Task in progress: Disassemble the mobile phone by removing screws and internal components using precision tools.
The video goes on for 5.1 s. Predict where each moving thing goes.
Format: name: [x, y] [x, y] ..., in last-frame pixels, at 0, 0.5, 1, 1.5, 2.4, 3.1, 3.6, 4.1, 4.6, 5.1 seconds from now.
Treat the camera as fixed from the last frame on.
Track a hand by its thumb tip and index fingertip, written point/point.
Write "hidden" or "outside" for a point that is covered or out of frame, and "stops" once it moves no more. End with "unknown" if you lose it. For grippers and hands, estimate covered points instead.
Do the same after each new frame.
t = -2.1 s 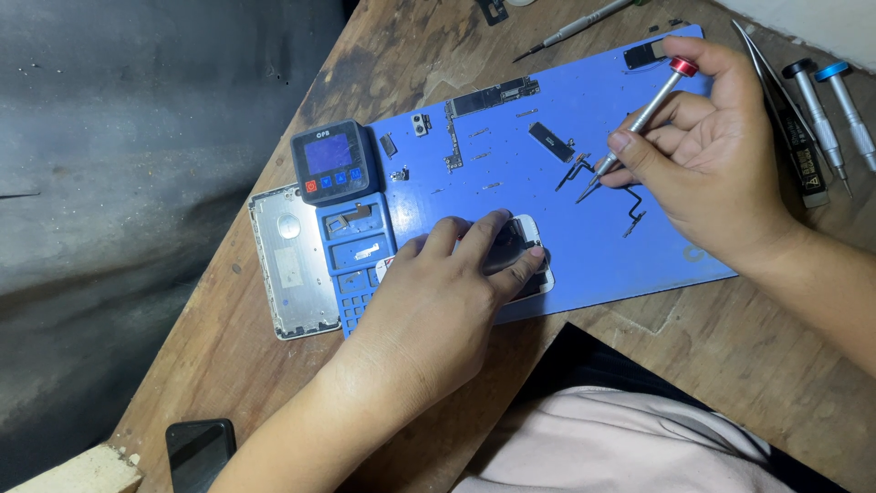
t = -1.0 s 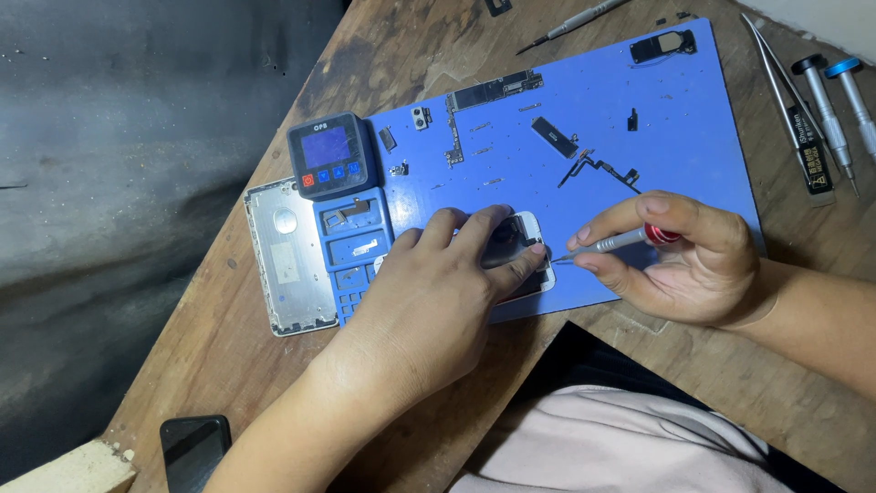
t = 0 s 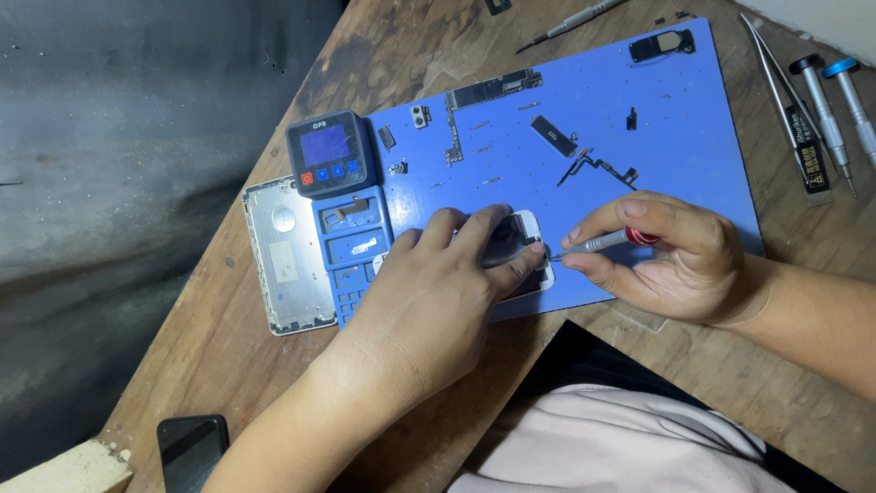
silver precision screwdriver with red cap: [605, 242] [595, 259] [587, 259] [588, 264] [587, 263] [589, 266] [583, 271] [668, 120] [624, 118] [653, 127]
right hand: [572, 266]/[624, 210] [564, 280]/[619, 246] [581, 265]/[605, 244] [574, 273]/[604, 259] [574, 270]/[603, 252] [572, 276]/[606, 257] [588, 291]/[595, 272] [641, 141]/[743, 51] [611, 141]/[675, 59] [638, 149]/[704, 44]

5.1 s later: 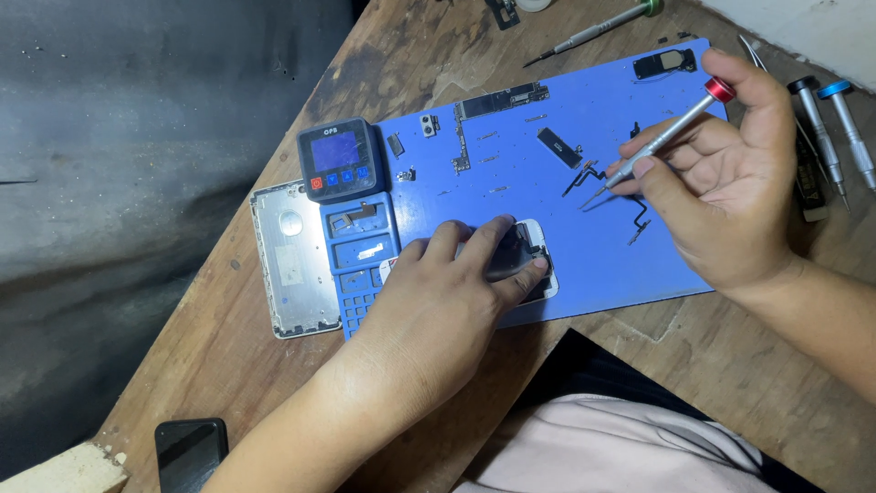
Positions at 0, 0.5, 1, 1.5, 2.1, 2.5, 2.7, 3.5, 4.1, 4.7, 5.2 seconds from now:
silver precision screwdriver with red cap: [657, 144] [653, 145] [641, 155] [647, 145] [653, 142] [652, 144] [663, 162] [669, 219] [647, 240] [636, 257] [624, 258]
white-framed phone screen assembly: [493, 264] [494, 264] [494, 263] [494, 265] [494, 265] [495, 265] [495, 265] [531, 274] stops
left hand: [478, 308]/[542, 264] [478, 308]/[541, 264] [481, 307]/[543, 264] [479, 309]/[543, 265] [482, 308]/[543, 268] [481, 310]/[543, 267] [483, 309]/[543, 267] [562, 325]/[583, 275] [551, 329]/[584, 277] [543, 332]/[583, 277] [539, 328]/[580, 276]
right hand: [642, 165]/[707, 67] [629, 159]/[694, 63] [609, 169]/[669, 71] [631, 153]/[681, 59] [635, 146]/[693, 62] [632, 149]/[693, 63] [633, 174]/[721, 86] [628, 231]/[722, 174] [613, 251]/[676, 205] [631, 260]/[657, 237] [606, 270]/[646, 244]

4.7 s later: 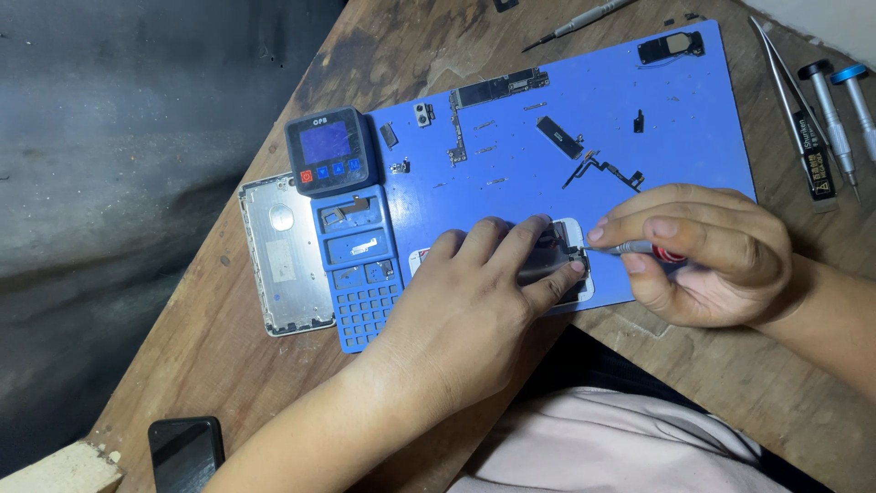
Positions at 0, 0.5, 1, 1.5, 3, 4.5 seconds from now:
silver precision screwdriver with red cap: [634, 248] [622, 249] [622, 250] [623, 250] [618, 187] [645, 129]
left hand: [539, 324]/[580, 267] [535, 320]/[577, 267] [540, 321]/[579, 266] [545, 321]/[580, 267] [490, 288]/[505, 241] [504, 306]/[494, 251]
right hand: [629, 250]/[655, 227] [603, 260]/[644, 234] [597, 256]/[643, 233] [623, 247]/[639, 234] [620, 199]/[663, 136] [653, 126]/[701, 45]

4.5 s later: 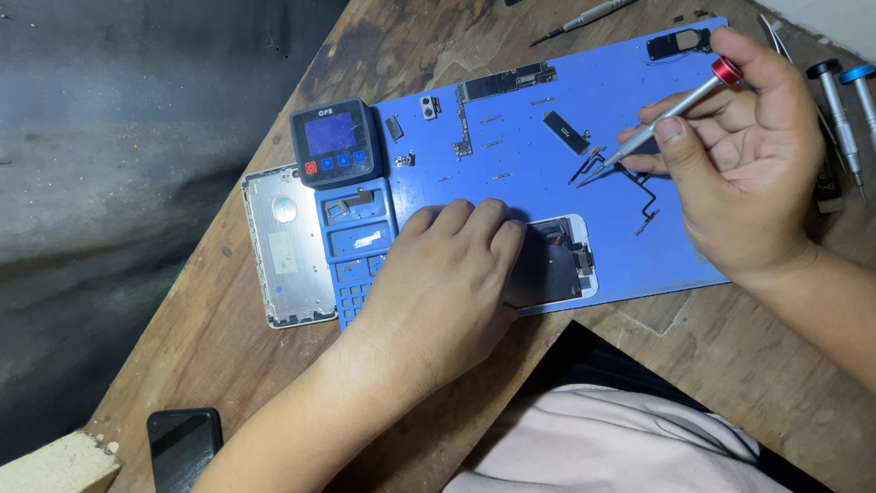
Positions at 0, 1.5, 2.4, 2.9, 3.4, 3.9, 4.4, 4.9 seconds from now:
silver precision screwdriver with red cap: [657, 126] [643, 282] [624, 287] [619, 287] [622, 290] [619, 288] [686, 209] [624, 166]
right hand: [666, 122]/[717, 41] [648, 281]/[676, 267] [603, 306]/[648, 286] [610, 302]/[636, 296] [635, 308]/[646, 301] [608, 300]/[637, 297] [666, 224]/[787, 187] [620, 182]/[673, 123]

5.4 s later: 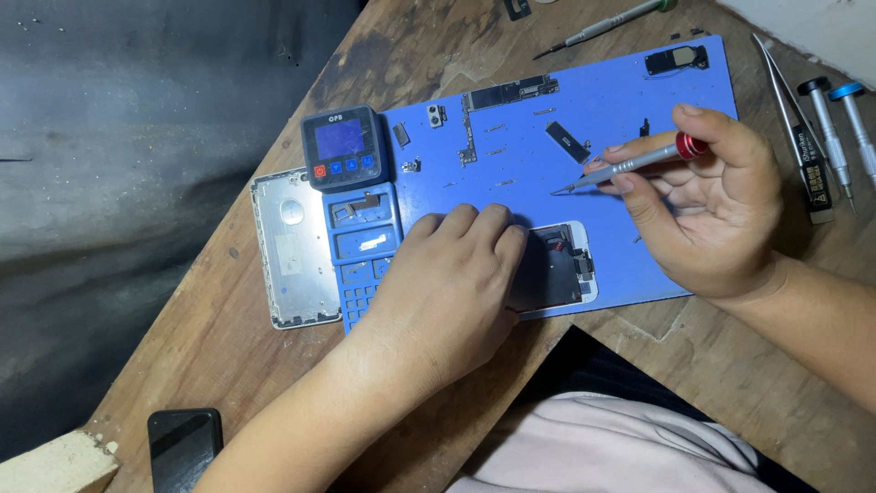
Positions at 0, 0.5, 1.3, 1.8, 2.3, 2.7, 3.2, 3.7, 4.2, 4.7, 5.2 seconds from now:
silver precision screwdriver with red cap: [630, 166] [637, 153] [638, 150] [639, 149] [641, 150] [669, 178] [645, 278] [637, 276] [629, 291] [620, 293] [619, 298]
right hand: [624, 182]/[681, 118] [631, 168]/[690, 91] [632, 152]/[681, 73] [633, 151]/[682, 71] [633, 151]/[685, 71] [658, 187]/[722, 110] [629, 285]/[688, 259] [620, 280]/[668, 258] [619, 313]/[648, 293] [621, 304]/[634, 295] [620, 311]/[632, 312]

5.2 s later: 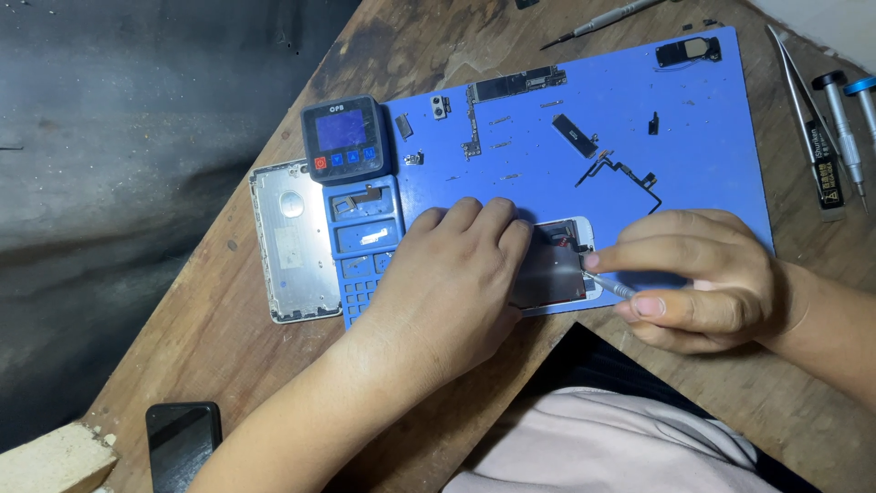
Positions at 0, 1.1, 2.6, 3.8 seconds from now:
silver precision screwdriver with red cap: [624, 292] [618, 281] [641, 137] [646, 132]
right hand: [625, 305]/[638, 306] [615, 291]/[635, 283] [648, 137]/[687, 57] [647, 128]/[696, 51]

